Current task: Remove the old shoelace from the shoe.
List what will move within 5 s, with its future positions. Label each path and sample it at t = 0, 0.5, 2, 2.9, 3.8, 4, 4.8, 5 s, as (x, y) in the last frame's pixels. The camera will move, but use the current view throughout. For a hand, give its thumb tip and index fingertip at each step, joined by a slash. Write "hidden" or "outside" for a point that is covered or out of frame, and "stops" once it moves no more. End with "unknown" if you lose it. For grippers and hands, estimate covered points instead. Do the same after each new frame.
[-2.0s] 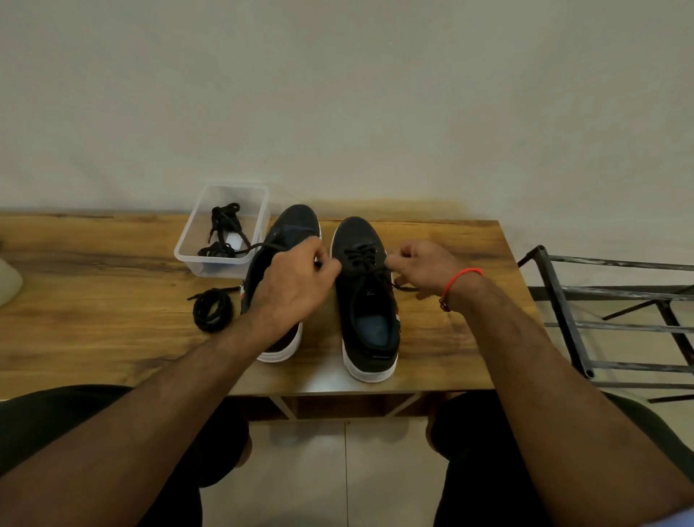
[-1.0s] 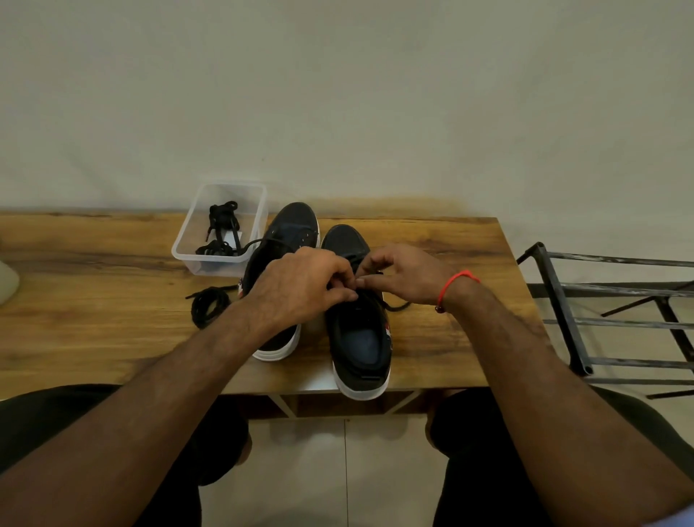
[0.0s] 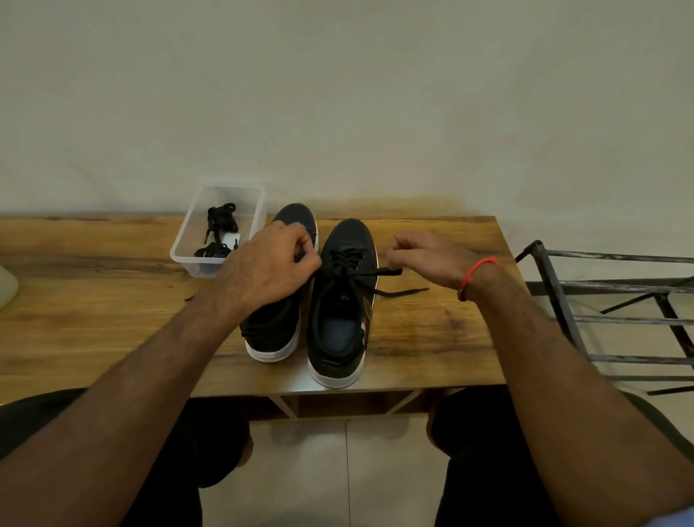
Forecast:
black sneaker with white sole: (343, 303) (341, 304) (355, 302) (354, 301) (395, 295) (375, 304) (357, 311) (358, 316)
black shoelace: (348, 268) (348, 269) (356, 270) (357, 266) (379, 261) (368, 268) (364, 272) (358, 272)
left hand: (320, 250)/(309, 256) (348, 268)/(344, 259) (341, 261)/(344, 258) (353, 271)/(354, 258) (378, 280)/(360, 250) (374, 295)/(358, 262) (348, 299)/(348, 258) (363, 293)/(350, 261)
right hand: (383, 259)/(389, 267) (351, 273)/(354, 272) (365, 262)/(368, 268) (358, 265)/(362, 263) (388, 245)/(387, 256) (369, 253)/(369, 265) (372, 265)/(378, 266) (352, 276)/(365, 274)

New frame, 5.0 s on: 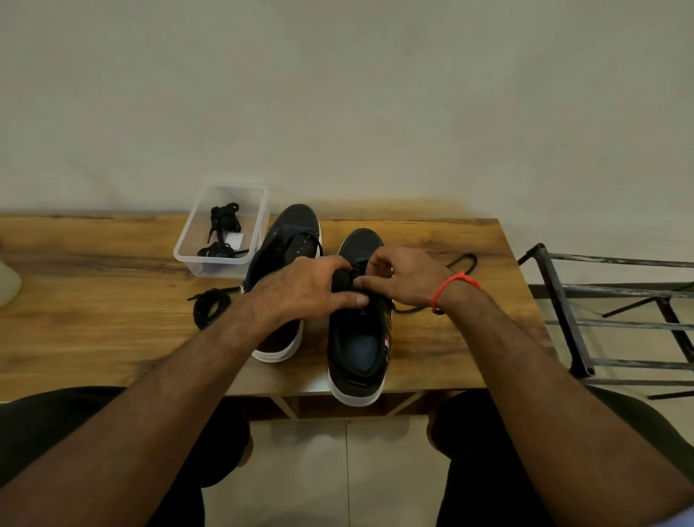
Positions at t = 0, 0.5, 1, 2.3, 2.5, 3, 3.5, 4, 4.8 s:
left hand: (366, 295)/(353, 262) (340, 292)/(339, 249) (369, 286)/(368, 268) (370, 282)/(360, 276) (369, 275)/(362, 276) (367, 282)/(366, 262) (365, 269)/(356, 265) (360, 267)/(355, 250) (271, 200)/(267, 203)
right hand: (355, 277)/(368, 276) (384, 290)/(387, 275) (378, 293)/(377, 280) (366, 279)/(366, 281) (367, 277)/(367, 278) (366, 274)/(366, 277) (369, 273)/(368, 276) (370, 272)/(371, 276) (374, 271)/(371, 278)

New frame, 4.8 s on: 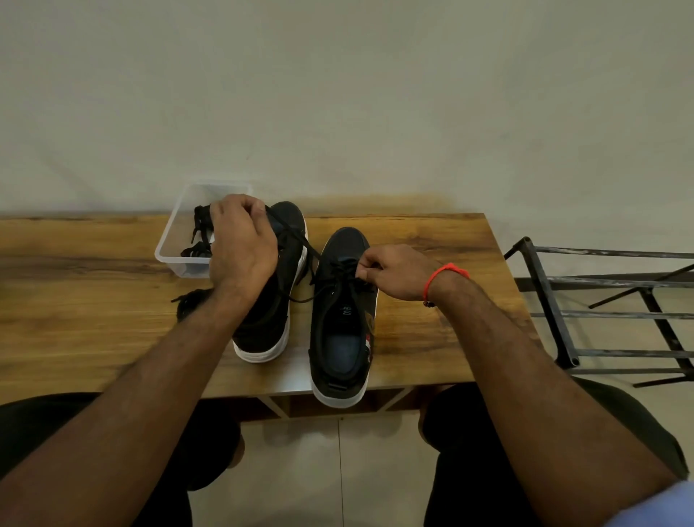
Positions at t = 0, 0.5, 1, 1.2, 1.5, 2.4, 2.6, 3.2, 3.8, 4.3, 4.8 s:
black sneaker with white sole: (344, 317) (344, 318) (344, 318) (345, 317) (346, 318) (345, 317) (344, 317) (345, 317) (347, 317) (352, 324) (352, 330)
black shoelace: (336, 272) (351, 273) (347, 271) (351, 271) (343, 269) (336, 270) (336, 269) (336, 269) (359, 273) (353, 276) (365, 280)
left hand: (254, 198)/(251, 201) (352, 275)/(341, 266) (358, 285)/(334, 249) (335, 289)/(330, 250) (333, 288)/(329, 244) (328, 282)/(329, 250) (328, 283)/(329, 251) (327, 282)/(328, 251) (330, 282)/(334, 256) (319, 292)/(318, 261) (362, 298)/(362, 276)
right hand: (361, 268)/(359, 275) (359, 269)/(359, 275) (360, 269)/(358, 276) (379, 259)/(388, 275) (346, 262)/(354, 262) (335, 282)/(340, 274) (337, 284)/(342, 279) (338, 282)/(344, 274) (375, 246)/(397, 248) (378, 287)/(397, 293) (370, 291)/(380, 295)

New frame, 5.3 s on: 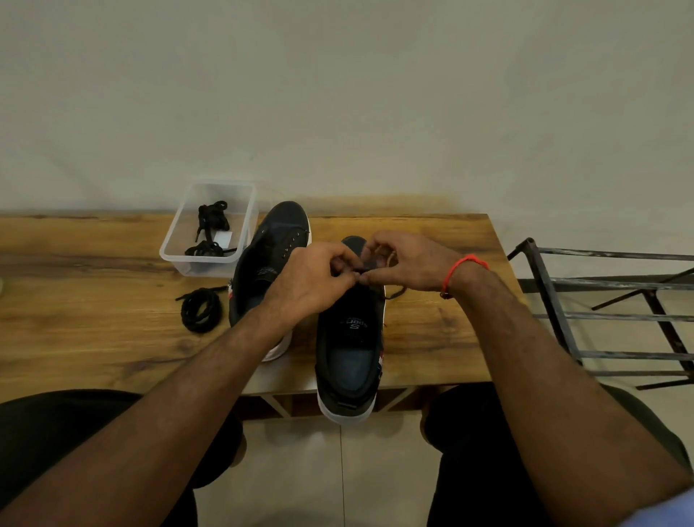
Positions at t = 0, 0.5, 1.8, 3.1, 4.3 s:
black shoelace: (359, 277) (354, 278) (343, 272) (340, 271) (368, 270)
left hand: (355, 271)/(360, 263) (337, 260)/(343, 258) (345, 284)/(341, 249) (332, 295)/(334, 236) (330, 296)/(336, 237)
right hand: (360, 276)/(364, 262) (370, 276)/(371, 275) (342, 284)/(347, 277) (343, 271)/(348, 269) (412, 221)/(422, 227)

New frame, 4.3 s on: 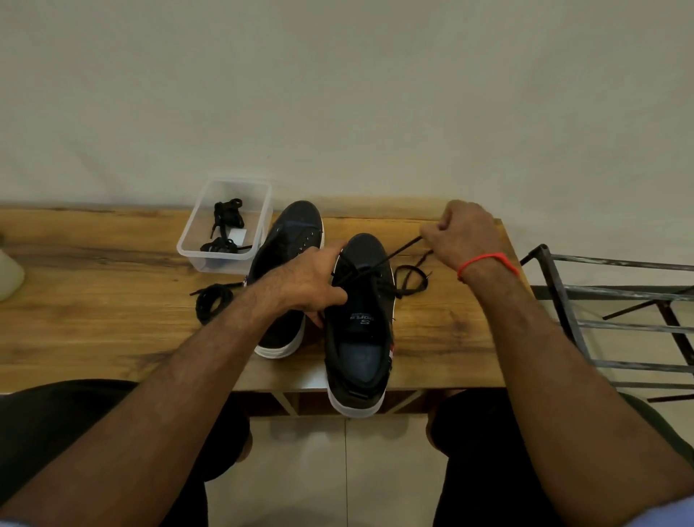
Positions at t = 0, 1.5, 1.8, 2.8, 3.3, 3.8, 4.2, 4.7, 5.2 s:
black shoelace: (380, 272) (370, 275) (372, 278) (374, 282) (374, 279) (359, 276) (368, 277) (362, 278) (358, 279)
left hand: (342, 296)/(349, 238) (362, 276)/(362, 266) (369, 285)/(373, 270) (365, 269)/(362, 267) (369, 272)/(368, 258) (297, 205)/(287, 199) (361, 285)/(351, 256) (324, 284)/(337, 255) (351, 287)/(356, 263)
right hand: (426, 224)/(436, 230) (362, 288)/(387, 297) (380, 284)/(392, 297) (381, 285)/(392, 297) (381, 283)/(391, 296) (380, 284)/(390, 298) (380, 286)/(391, 297) (388, 293)/(398, 301) (362, 272)/(366, 266)

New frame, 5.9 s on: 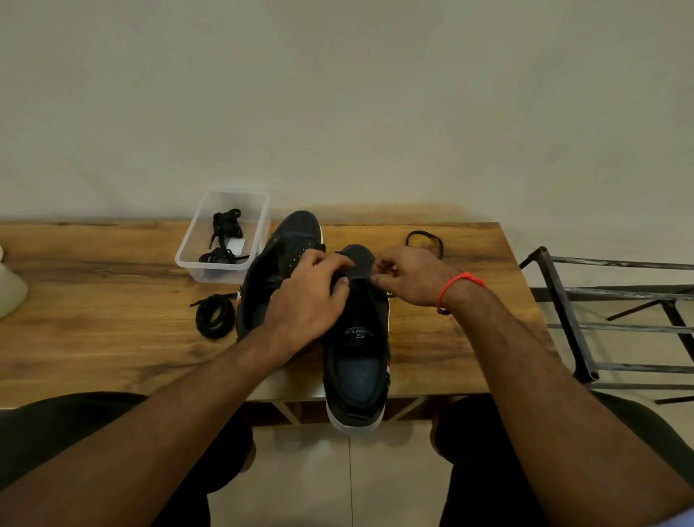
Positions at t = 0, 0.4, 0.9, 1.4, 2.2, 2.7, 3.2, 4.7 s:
left hand: (349, 278)/(351, 265) (356, 293)/(354, 283) (304, 247)/(319, 261) (355, 287)/(349, 277) (311, 252)/(297, 251) (347, 275)/(339, 267) (301, 249)/(289, 261) (289, 251)/(286, 243)
right hand: (372, 274)/(373, 277) (360, 279)/(358, 280) (385, 271)/(399, 274) (354, 284)/(354, 280) (407, 286)/(410, 290) (346, 281)/(346, 279) (406, 284)/(413, 292) (424, 276)/(431, 282)

